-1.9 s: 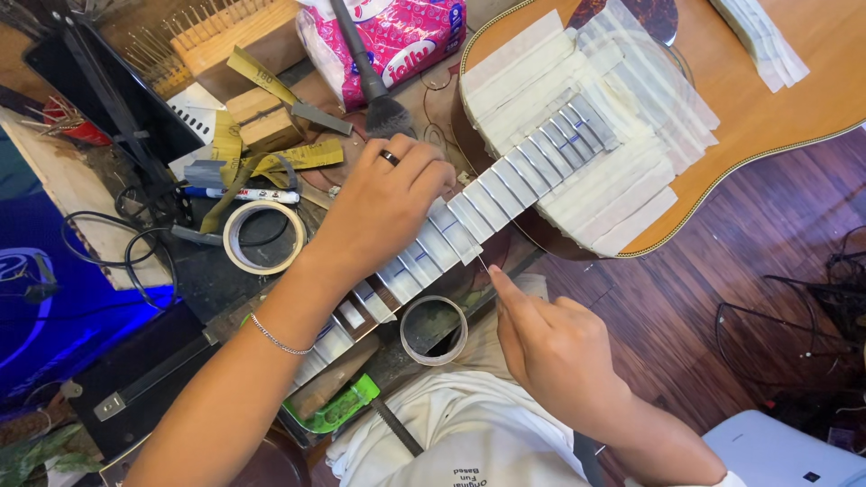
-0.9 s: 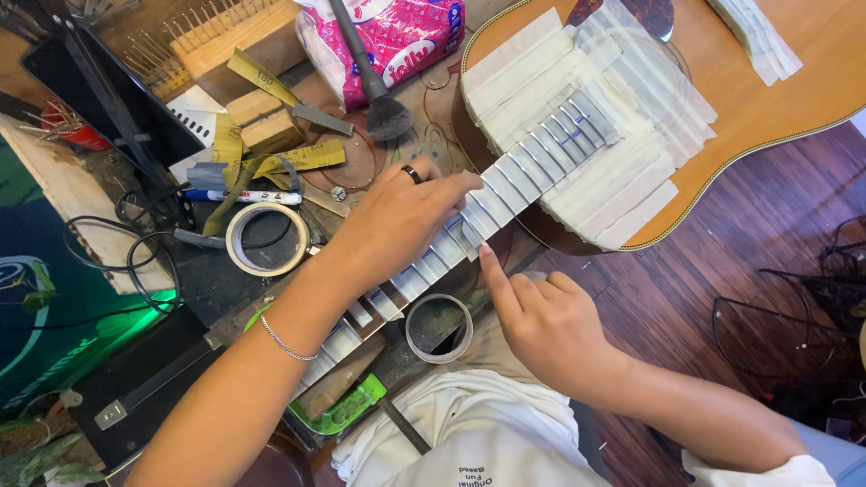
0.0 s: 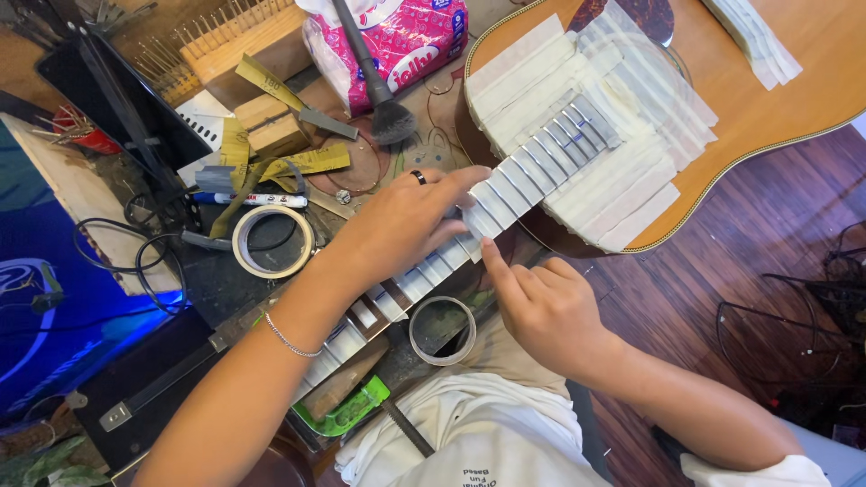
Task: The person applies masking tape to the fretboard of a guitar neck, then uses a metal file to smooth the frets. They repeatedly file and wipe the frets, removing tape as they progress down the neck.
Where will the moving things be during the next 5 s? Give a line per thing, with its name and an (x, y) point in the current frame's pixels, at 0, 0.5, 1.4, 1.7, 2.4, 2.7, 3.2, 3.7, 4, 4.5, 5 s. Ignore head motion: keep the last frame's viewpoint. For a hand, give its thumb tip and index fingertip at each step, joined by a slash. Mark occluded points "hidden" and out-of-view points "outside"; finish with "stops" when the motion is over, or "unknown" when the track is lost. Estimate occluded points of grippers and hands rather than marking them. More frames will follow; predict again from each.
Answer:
flat grey metal blade: (476, 233) (476, 231) (513, 233) (517, 237) (539, 228) (495, 234) (474, 227) (475, 225) (496, 247) (490, 232) (474, 222)
thin sliver of masking tape: hidden hidden hidden hidden hidden (409, 164) (416, 181) stops
left hand: (460, 224)/(482, 173) (460, 223)/(478, 173) (474, 213)/(474, 217) (473, 219)/(466, 223) (541, 337)/(543, 331) (422, 173)/(403, 157) (421, 192)/(418, 179) (424, 186)/(422, 179) stops
right hand: (501, 278)/(480, 247) (500, 275)/(483, 246) (533, 274)/(520, 247) (537, 278)/(525, 251) (555, 265)/(546, 231) (514, 267)/(504, 233) (500, 252)/(481, 221) (504, 247)/(478, 213) (529, 268)/(497, 238) (520, 257)/(496, 221) (504, 241)/(477, 210)

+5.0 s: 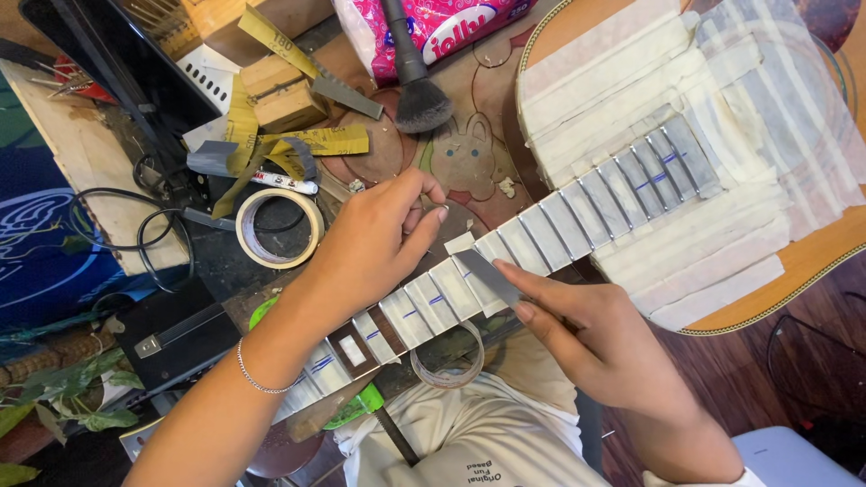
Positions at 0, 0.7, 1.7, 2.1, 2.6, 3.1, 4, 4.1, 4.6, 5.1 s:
flat grey metal blade: (490, 277) (524, 333) (533, 341) (509, 356) (534, 339) (525, 338) (499, 296) (493, 289) (489, 288) (529, 297)
thin sliver of masking tape: (432, 203) hidden (535, 294) (538, 296) (539, 295) (540, 299) (466, 215) (457, 207) (430, 180) (422, 219)
left hand: (441, 215)/(438, 208) (453, 231)/(453, 213) (474, 321)/(527, 308) (481, 329)/(530, 314) (475, 325)/(533, 312) (491, 334)/(533, 306) (435, 230)/(464, 187) (431, 225)/(453, 181) (401, 200)/(422, 154) (405, 193)/(426, 184)
right hand: (522, 312)/(497, 261) (565, 369)/(535, 326) (566, 378)/(542, 332) (541, 386)/(511, 347) (562, 373)/(541, 329) (558, 376)/(532, 331) (522, 331)/(507, 281) (515, 324)/(500, 275) (513, 324)/(496, 274) (549, 334)/(541, 285)

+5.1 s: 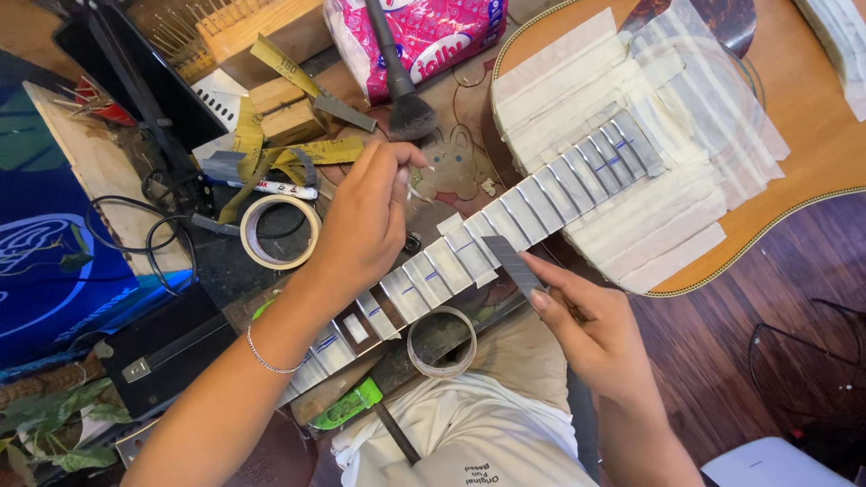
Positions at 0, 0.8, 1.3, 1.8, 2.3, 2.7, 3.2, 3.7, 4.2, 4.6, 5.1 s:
flat grey metal blade: (514, 266) hidden hidden (459, 248) stops
thin sliver of masking tape: (418, 195) hidden hidden hidden hidden hidden (344, 273) (350, 278) (335, 277) (293, 231) (274, 273)
left hand: (403, 172)/(420, 165) (453, 218)/(446, 225) (441, 210)/(426, 223) (435, 194)/(418, 192) (394, 178)/(381, 187) (356, 277)/(363, 272) (341, 270)/(361, 271) (339, 277)/(347, 269) (332, 263)/(337, 264) (298, 240)/(314, 258) (251, 235)/(273, 289)
right hand: (534, 298)/(523, 257) (489, 276)/(499, 280) (487, 296)/(493, 282) (480, 284)/(454, 236) (426, 318)/(402, 245) (347, 311)/(343, 271) (340, 282)/(342, 277) (359, 270)/(345, 268) (343, 280)/(337, 272) (332, 287)/(322, 275) (338, 288)/(328, 277)

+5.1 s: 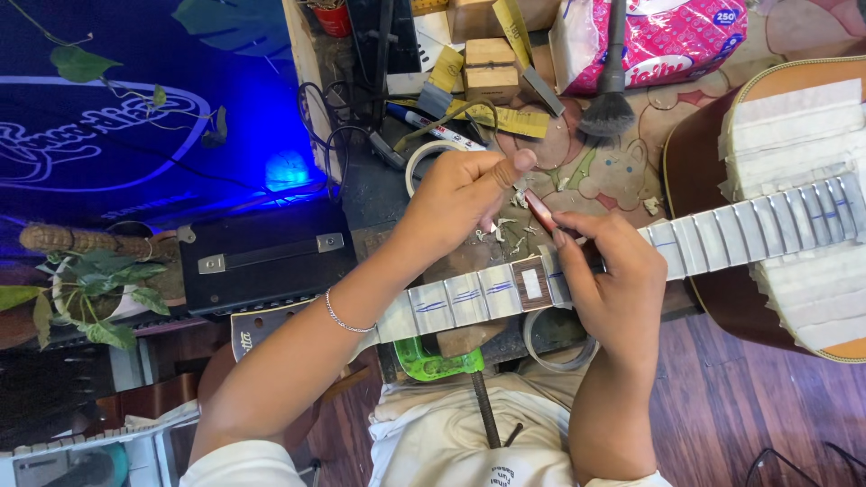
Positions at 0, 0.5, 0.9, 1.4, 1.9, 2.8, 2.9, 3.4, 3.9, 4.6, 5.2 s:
masking tape strip with blue mark: (555, 276) (555, 276) (554, 277) (556, 275) (560, 274) (562, 277) (562, 277) (584, 270) (554, 277) (558, 276) (550, 274)
left hand: (528, 148)/(499, 211) (522, 191)/(547, 185) (553, 249)/(566, 226) (552, 243)/(553, 233) (557, 240)/(539, 227) (563, 244)/(538, 230) (564, 244)/(538, 230) (574, 230)/(538, 218) (549, 241)/(534, 226) (554, 241)/(538, 225) (541, 236)/(538, 221)
right hand: (558, 232)/(554, 219) (618, 304)/(609, 297) (558, 305)/(553, 321) (559, 306)/(553, 322) (561, 306)/(556, 322) (561, 309)/(558, 326) (561, 310)/(559, 325) (593, 309)/(583, 329) (558, 311)/(551, 323) (562, 310)/(554, 324) (551, 306)/(547, 321)

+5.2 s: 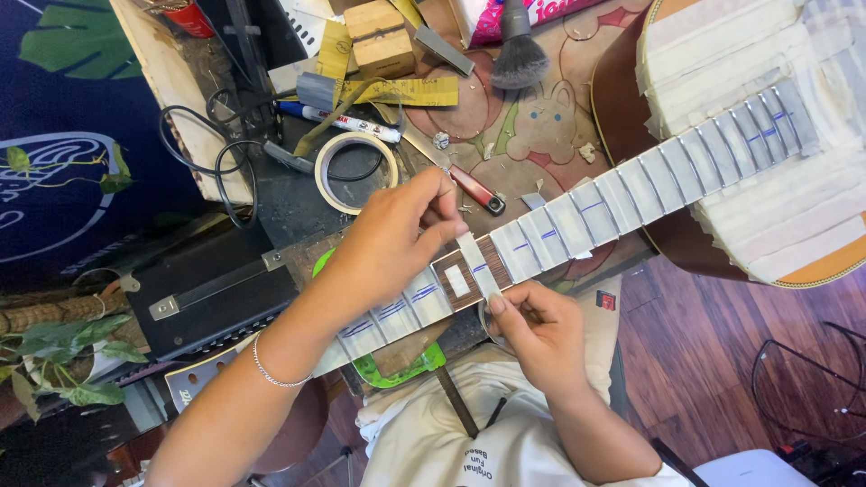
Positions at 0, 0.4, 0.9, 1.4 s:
masking tape strip with blue mark: (479, 268) (479, 270) (483, 273) (491, 282)
left hand: (460, 230)/(451, 216) (471, 260)/(470, 223) (471, 240)/(478, 220) (473, 239)/(478, 218)
right hand: (491, 298)/(490, 314) (503, 296)/(527, 332) (499, 269)/(540, 297) (482, 249)/(518, 273)

